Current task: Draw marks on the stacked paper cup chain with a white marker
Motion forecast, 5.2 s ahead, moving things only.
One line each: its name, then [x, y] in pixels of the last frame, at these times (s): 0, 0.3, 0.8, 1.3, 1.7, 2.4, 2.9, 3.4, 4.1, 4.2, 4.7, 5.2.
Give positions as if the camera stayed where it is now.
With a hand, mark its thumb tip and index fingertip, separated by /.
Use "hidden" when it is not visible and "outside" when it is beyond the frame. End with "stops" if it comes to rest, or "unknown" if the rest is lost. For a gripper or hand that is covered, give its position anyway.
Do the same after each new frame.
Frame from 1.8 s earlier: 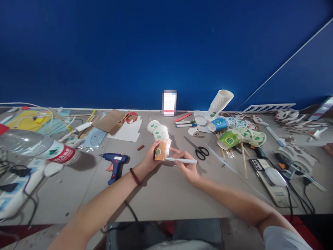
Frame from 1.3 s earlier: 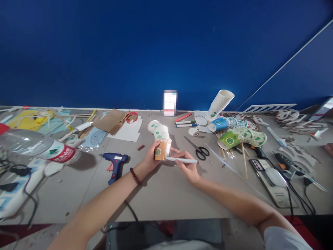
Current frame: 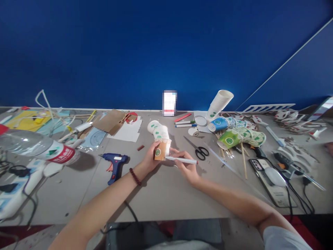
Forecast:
stacked paper cup chain with orange end cup: [162, 138] [161, 138] [162, 139] [162, 139] [162, 139] [161, 138] [161, 138] [165, 140] stops
white marker: [181, 160] [181, 161] [180, 162] [180, 161] [181, 160] [179, 162] [183, 159] [187, 155] [187, 154] [187, 154] stops
right hand: [176, 159]/[174, 159] [175, 160]/[173, 161] [174, 161]/[173, 162] [174, 161]/[173, 161] [175, 160]/[174, 159] [173, 163]/[171, 162] [178, 158]/[175, 156] [182, 154]/[181, 151] [181, 153]/[179, 151] [180, 153]/[180, 151] [180, 153]/[180, 152] [180, 155]/[179, 154]

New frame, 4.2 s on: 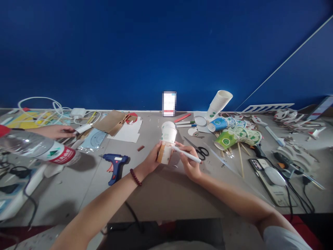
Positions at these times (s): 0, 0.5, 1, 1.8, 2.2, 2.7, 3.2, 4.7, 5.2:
white marker: [187, 154] [186, 155] [185, 156] [183, 160] [182, 162] [185, 158] [186, 157] stops
right hand: [181, 153]/[180, 151] [180, 153]/[180, 152] [180, 155]/[179, 154] [177, 159]/[176, 159] [175, 162]/[173, 163] [179, 157]/[176, 157] [179, 156]/[174, 153] stops

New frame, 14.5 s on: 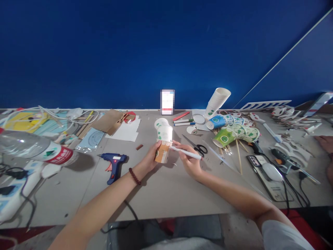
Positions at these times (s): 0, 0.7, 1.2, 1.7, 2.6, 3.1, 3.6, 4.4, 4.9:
right hand: [179, 150]/[175, 149] [175, 155]/[171, 153] [176, 154]/[172, 151] [175, 157]/[171, 156] [175, 156]/[171, 155] [175, 155]/[172, 154] [176, 154]/[173, 152] [176, 154]/[172, 152] [176, 156]/[171, 156]

